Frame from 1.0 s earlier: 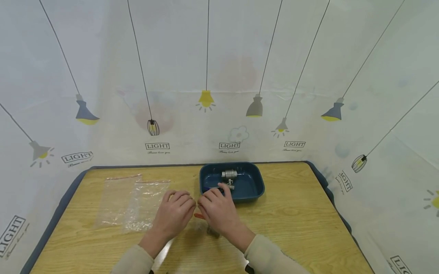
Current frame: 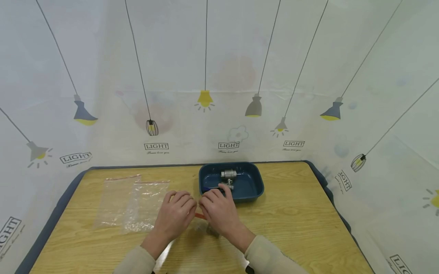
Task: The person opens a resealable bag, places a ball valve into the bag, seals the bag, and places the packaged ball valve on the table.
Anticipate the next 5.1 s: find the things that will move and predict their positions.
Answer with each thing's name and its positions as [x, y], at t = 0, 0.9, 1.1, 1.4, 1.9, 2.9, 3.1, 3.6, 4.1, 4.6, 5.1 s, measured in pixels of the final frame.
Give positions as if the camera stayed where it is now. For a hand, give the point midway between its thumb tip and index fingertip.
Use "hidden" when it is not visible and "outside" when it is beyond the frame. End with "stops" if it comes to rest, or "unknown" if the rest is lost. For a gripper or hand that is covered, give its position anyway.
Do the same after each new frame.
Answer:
right hand: [202, 199] [204, 198] [204, 198] [205, 198] [206, 197] [211, 197] [212, 196] [215, 196] [216, 198] [218, 198] [220, 197]

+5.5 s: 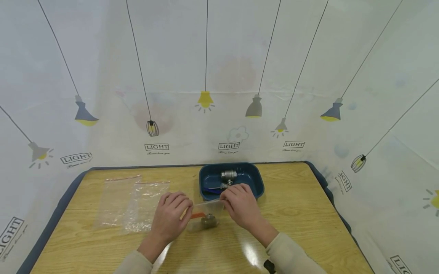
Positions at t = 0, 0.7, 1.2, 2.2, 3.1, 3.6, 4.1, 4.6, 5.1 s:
clear zip bag with red-handled ball valve: [206, 215] [207, 215] [203, 219] [198, 219] [203, 218] [205, 217] stops
right hand: [222, 197] [226, 194] [201, 200] [196, 201] [207, 198] [215, 197] [222, 196] stops

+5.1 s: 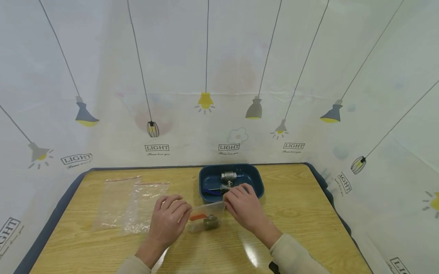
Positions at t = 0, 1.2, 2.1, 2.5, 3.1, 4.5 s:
clear zip bag with red-handled ball valve: [206, 217] [205, 218] [219, 217] [233, 212] [267, 213] [289, 218]
left hand: [193, 204] [190, 207] [186, 206] [183, 207] [176, 208] [173, 215]
right hand: [225, 198] [219, 201] [229, 200] [246, 199] [280, 199] [300, 200]

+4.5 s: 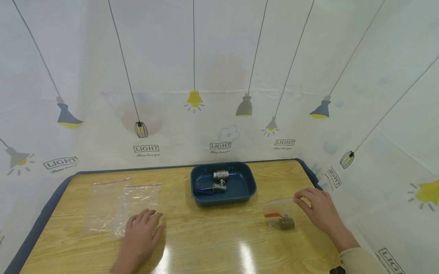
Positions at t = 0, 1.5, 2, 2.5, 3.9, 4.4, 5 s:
clear zip bag with red-handled ball valve: [281, 215] [272, 199] stops
empty clear zip bag: [136, 209] [136, 209] [136, 209] [136, 209] [141, 210] [143, 214] [152, 217]
left hand: [165, 217] [172, 218] [164, 215] [158, 204] [142, 194] [137, 192] [153, 188]
right hand: [291, 197] [282, 176] [280, 173] [251, 181] [211, 220] stops

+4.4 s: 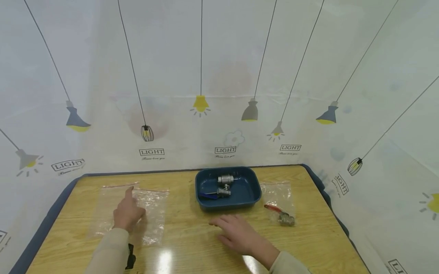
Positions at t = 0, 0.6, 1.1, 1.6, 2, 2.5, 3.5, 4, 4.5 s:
empty clear zip bag: [147, 217] [156, 221] [165, 228] [183, 236] [193, 239] stops
left hand: [142, 195] [158, 192] [171, 197] [187, 205] [198, 215] [201, 218] [202, 213] [202, 209] [205, 210]
right hand: [214, 225] [214, 225] [214, 224] [212, 213] [209, 212] [208, 216] [207, 217] stops

